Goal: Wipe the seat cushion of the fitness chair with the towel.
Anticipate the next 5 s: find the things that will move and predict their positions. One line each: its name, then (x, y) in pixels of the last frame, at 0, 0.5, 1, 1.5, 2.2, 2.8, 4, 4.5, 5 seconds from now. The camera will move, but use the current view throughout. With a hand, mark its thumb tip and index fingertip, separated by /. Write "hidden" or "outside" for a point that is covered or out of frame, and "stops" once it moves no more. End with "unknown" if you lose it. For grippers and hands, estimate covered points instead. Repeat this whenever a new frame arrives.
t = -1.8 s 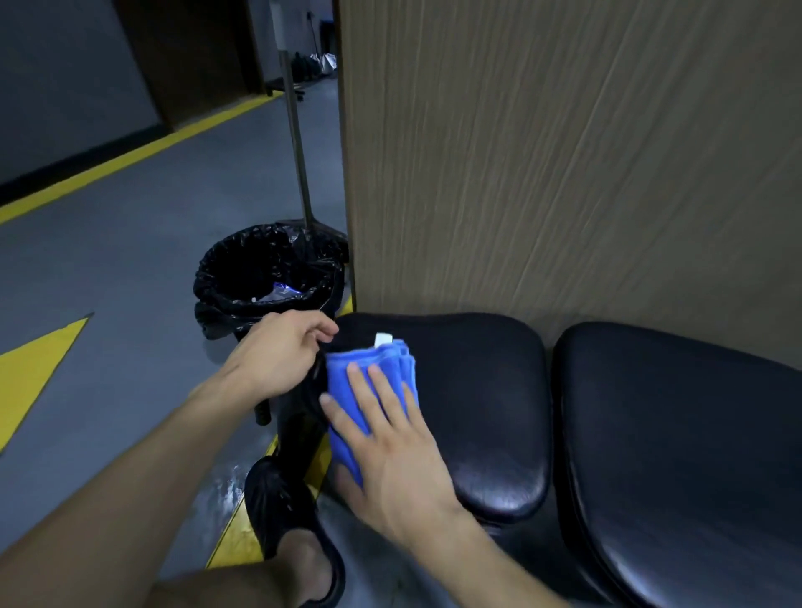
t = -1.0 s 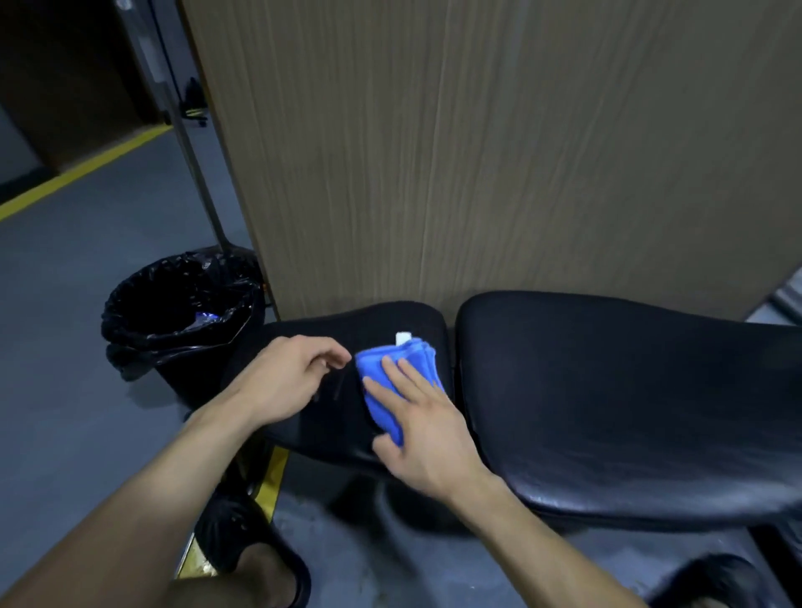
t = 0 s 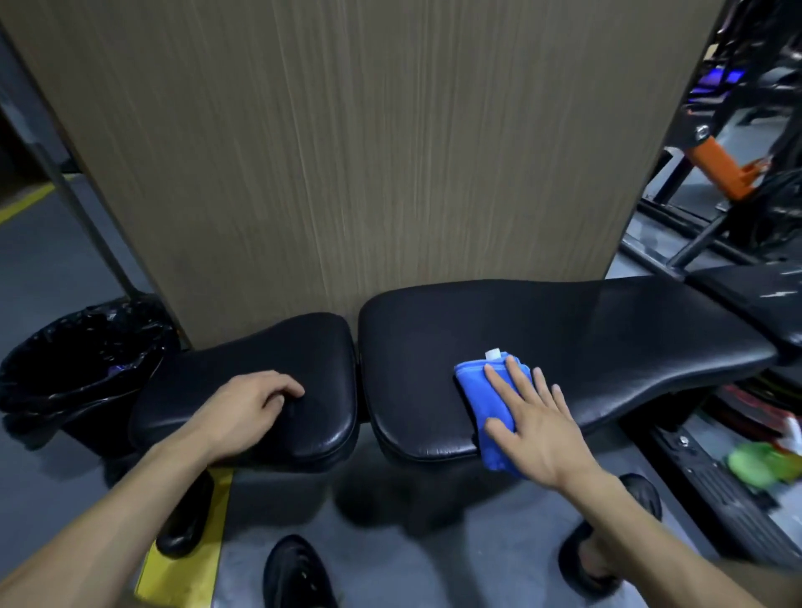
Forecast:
blue towel: (495, 404) (414, 340) (396, 301) (451, 282) (438, 345) (577, 352) (718, 332) (688, 313) (711, 324)
left hand: (279, 396)/(305, 393) (319, 342)/(341, 338) (307, 329)/(329, 325) (330, 317)/(352, 313) (384, 314)/(403, 311) (440, 352)/(452, 342) (511, 339)/(507, 335) (509, 338)/(506, 331) (505, 333)/(496, 326)
right hand: (494, 419)/(490, 367) (404, 350)/(415, 319) (379, 309)/(388, 285) (438, 272)/(456, 275) (452, 360)/(439, 330) (585, 367)/(587, 342) (700, 335)/(700, 322) (680, 332)/(663, 302) (704, 336)/(688, 309)

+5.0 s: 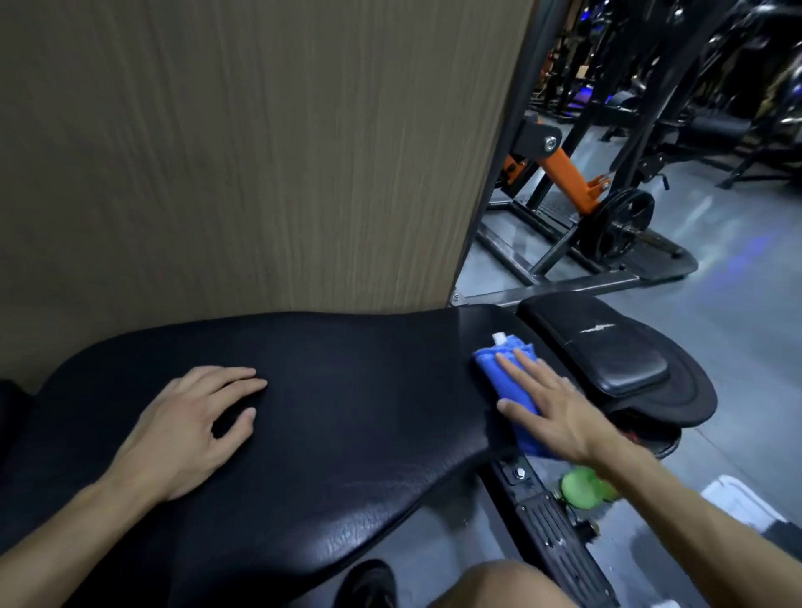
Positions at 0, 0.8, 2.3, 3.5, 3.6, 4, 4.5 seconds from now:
blue towel: (516, 382) (263, 357) (524, 329) (651, 435) (697, 426) (595, 360) (586, 345)
left hand: (249, 415)/(258, 393) (209, 406)/(223, 367) (450, 345)/(461, 336) (486, 366)/(504, 354) (494, 363)/(508, 351) (501, 358)/(506, 353) (504, 355)/(507, 352)
right hand: (504, 403)/(500, 358) (245, 391)/(225, 350) (523, 332)/(522, 308) (669, 414)/(641, 413) (723, 414)/(691, 408) (583, 373)/(572, 341) (586, 357)/(570, 324)

